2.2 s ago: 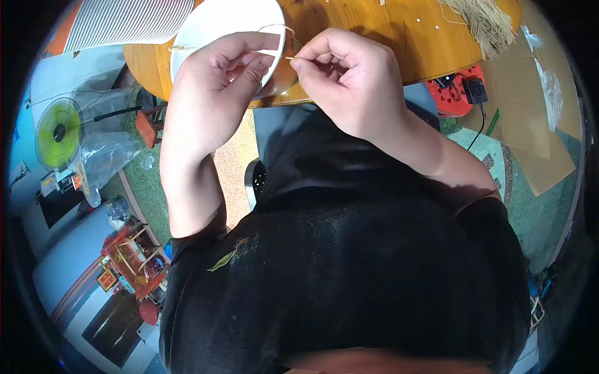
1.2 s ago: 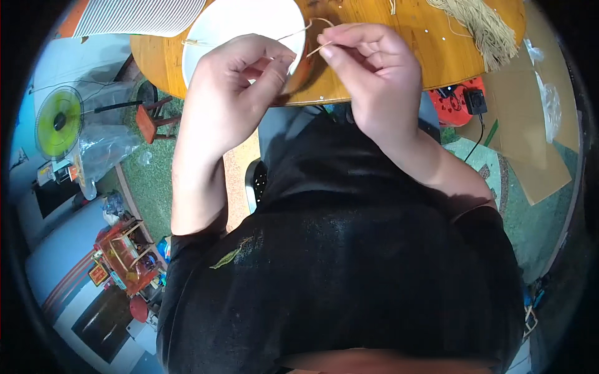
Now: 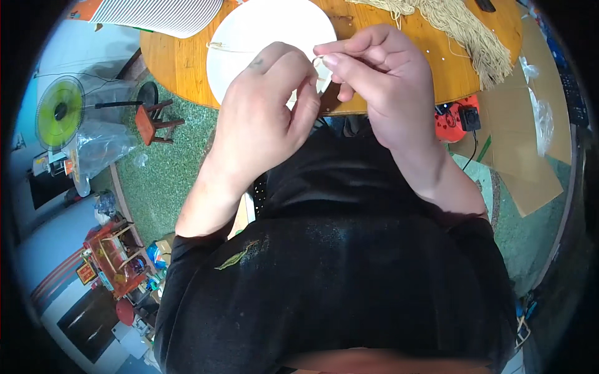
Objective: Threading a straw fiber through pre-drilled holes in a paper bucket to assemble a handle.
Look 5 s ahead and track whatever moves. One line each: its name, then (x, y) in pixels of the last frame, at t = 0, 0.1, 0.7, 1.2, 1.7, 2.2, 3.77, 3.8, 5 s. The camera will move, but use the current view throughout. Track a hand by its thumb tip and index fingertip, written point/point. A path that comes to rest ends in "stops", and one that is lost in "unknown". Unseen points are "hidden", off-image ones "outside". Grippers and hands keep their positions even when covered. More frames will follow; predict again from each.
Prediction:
orange Halloween paper bucket: (271, 42) (273, 40) (276, 41) (279, 41) (281, 42) (282, 42) (288, 44) (287, 45) (292, 42)
beige straw string: (316, 58) (316, 58) (318, 75) (317, 66) (311, 64) (316, 63) (317, 60) (317, 61) (328, 71)
left hand: (310, 85)/(307, 81) (311, 84)/(307, 79) (305, 74)/(304, 64) (313, 75)/(308, 63) (299, 70)/(306, 46) (304, 71)/(301, 42) (306, 71)/(303, 41) (306, 71)/(304, 43) (314, 68)/(309, 68)
right hand: (341, 54)/(346, 49) (334, 56)/(338, 52) (329, 67)/(339, 65) (330, 68)/(341, 67) (332, 64)/(341, 61) (327, 67)/(339, 62) (329, 70)/(355, 57) (329, 67)/(355, 55) (349, 64)/(361, 65)

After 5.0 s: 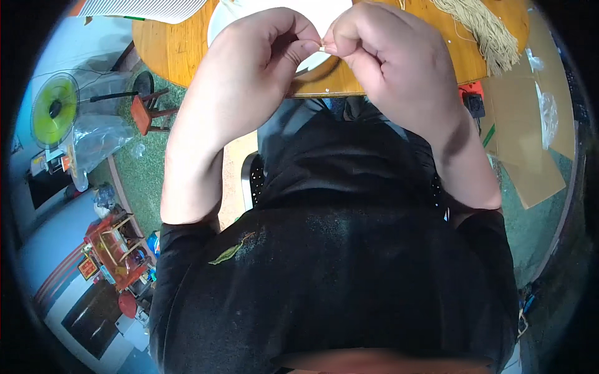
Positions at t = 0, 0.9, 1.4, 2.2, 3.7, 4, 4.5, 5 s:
orange Halloween paper bucket: (283, 19) (274, 20) (271, 18) (290, 17) (287, 24) (276, 33) (267, 73) (271, 75)
beige straw string: (323, 47) (323, 43) (320, 34) (320, 41) (298, 50) (296, 51) (313, 48) (333, 42)
left hand: (307, 45)/(303, 46) (306, 43)/(306, 45) (301, 32)/(311, 35) (304, 14)/outside (294, 16)/(284, 8) (307, 14)/outside outside (370, 8)/outside
right hand: (345, 39)/(359, 38) (339, 42)/(355, 39) (320, 50)/(328, 42) (332, 67)/(338, 73) (323, 44)/(315, 39) (313, 45)/(314, 41) (329, 50)/(317, 54) (336, 65)/(334, 52)

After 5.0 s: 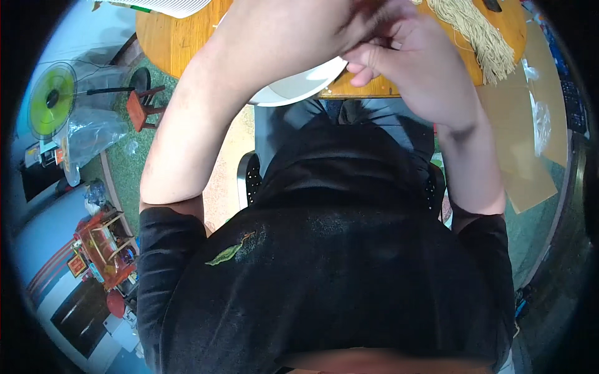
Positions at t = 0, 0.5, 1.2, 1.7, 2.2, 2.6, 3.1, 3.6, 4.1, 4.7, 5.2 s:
orange Halloween paper bucket: (292, 65) (289, 49) (295, 45) (289, 45) (289, 50) (293, 45) (292, 29) (295, 29) (288, 50) (339, 20) outside
beige straw string: (349, 42) (362, 40) (373, 42) (363, 48) (365, 60) (362, 58) (351, 69) (316, 51) (233, 50) outside outside
left hand: (390, 14)/outside (351, 57)/(342, 44) (367, 61)/(351, 50) (358, 57)/(350, 50) (356, 48)/(359, 40) (356, 53)/(357, 56) (343, 44)/(333, 43) (345, 38)/(335, 35) (319, 102)/(309, 42) (303, 76)/(301, 57) (283, 8)/(291, 7)
right hand: (349, 64)/(347, 52) (383, 38)/(357, 27) (389, 49)/(367, 38) (372, 56)/(373, 45) (361, 74)/(374, 72) (358, 76)/(372, 71) (357, 81)/(387, 101) (363, 82)/(405, 50) (325, 111)/(354, 22) (389, 146)/(406, 22) unknown

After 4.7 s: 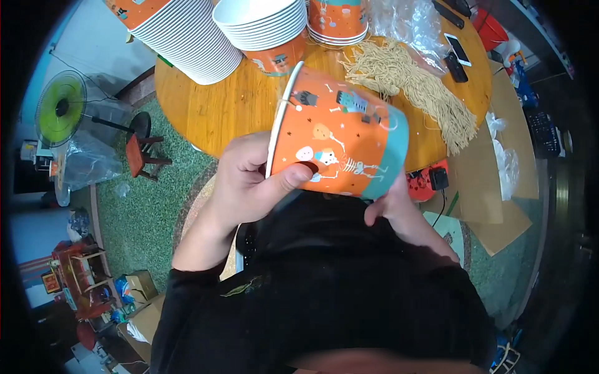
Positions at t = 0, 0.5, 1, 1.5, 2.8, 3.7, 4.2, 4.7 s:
orange Halloween paper bucket: (337, 133) (369, 35) outside (341, 4) (341, 4) hidden hidden hidden
beige straw string: (284, 99) (293, 80) (347, 18) hidden hidden hidden hidden hidden
orange Halloween paper bucket: (256, 9) (256, 9) outside outside (291, 89) stops
small bunch of beige straw strings: hidden hidden hidden hidden (367, 80) (364, 95) (375, 121) (359, 123)
left hand: (316, 180)/(312, 164) (296, 111)/(301, 108) (265, 23)/(260, 7) (257, 17)/(252, 16) (317, 133)/(320, 118) (323, 160)/(327, 150) (355, 139)/(361, 140) (329, 159)/(336, 155)
right hand: (367, 221)/(384, 121) (396, 57)/(431, 20) outside (276, 47)/outside (382, 94)/(385, 91) (377, 98)/(380, 98) (365, 145)/(371, 141) (372, 130)/(366, 110)

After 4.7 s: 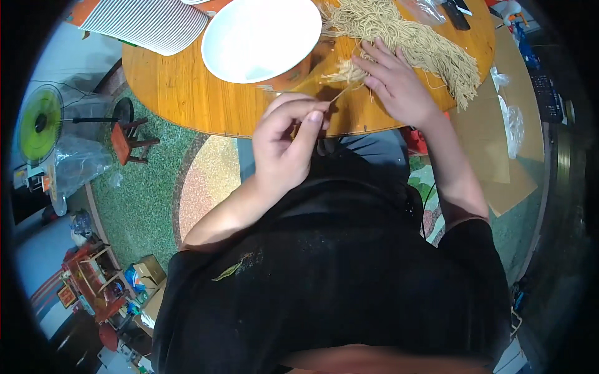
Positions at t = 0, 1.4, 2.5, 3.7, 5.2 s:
orange Halloween paper bucket: (262, 39) (262, 39) (255, 60) (266, 69) (267, 69)
beige straw string: (342, 93) (313, 187) (317, 188) (306, 79) (348, 70)
small bunch of beige straw strings: (350, 71) (359, 47) stops
left hand: (317, 113)/(324, 108) (282, 139)/(277, 135) (295, 91)/(285, 70) (291, 83)/(292, 79) (298, 95)/(307, 78)
right hand: (367, 79)/(358, 56) (298, 141)/(300, 140) (306, 90)/(310, 88) (308, 80)/(311, 79) (341, 91)/(337, 75)

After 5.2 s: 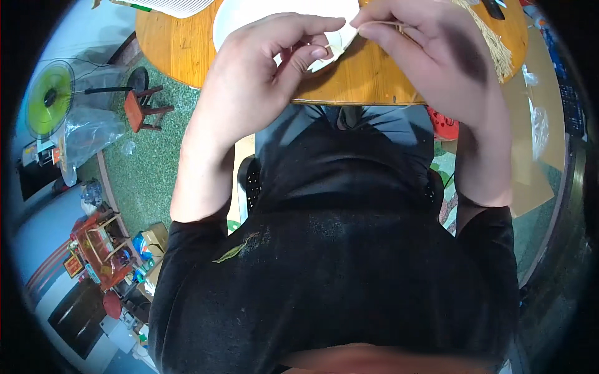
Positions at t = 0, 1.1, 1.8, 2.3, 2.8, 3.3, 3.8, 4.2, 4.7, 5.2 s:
orange Halloween paper bucket: (285, 19) (302, 25) (295, 21) (292, 24) (292, 21) (289, 27) (289, 27) (286, 28) (287, 25) (293, 26)
beige straw string: (379, 23) (339, 33) (339, 32) (341, 40) (342, 43) (330, 41) (322, 50) (329, 44) (323, 53) (321, 53)
left hand: (320, 48)/(331, 31) (331, 41)/(326, 42) (333, 40)/(331, 35) (329, 56)/(336, 36) (316, 45)/(317, 32) (295, 58)/(304, 56) (313, 81)/(310, 69) (328, 53)/(327, 36) (326, 50)/(325, 24) (319, 36)/(314, 18)
right hand: (371, 42)/(366, 26) (334, 62)/(342, 45) (337, 49)/(334, 53) (352, 48)/(341, 49) (352, 42)/(354, 26) (357, 26)/(363, 29) (345, 25)/(348, 23) (351, 34)/(350, 28) (322, 77)/(322, 73) (327, 74)/(324, 74)

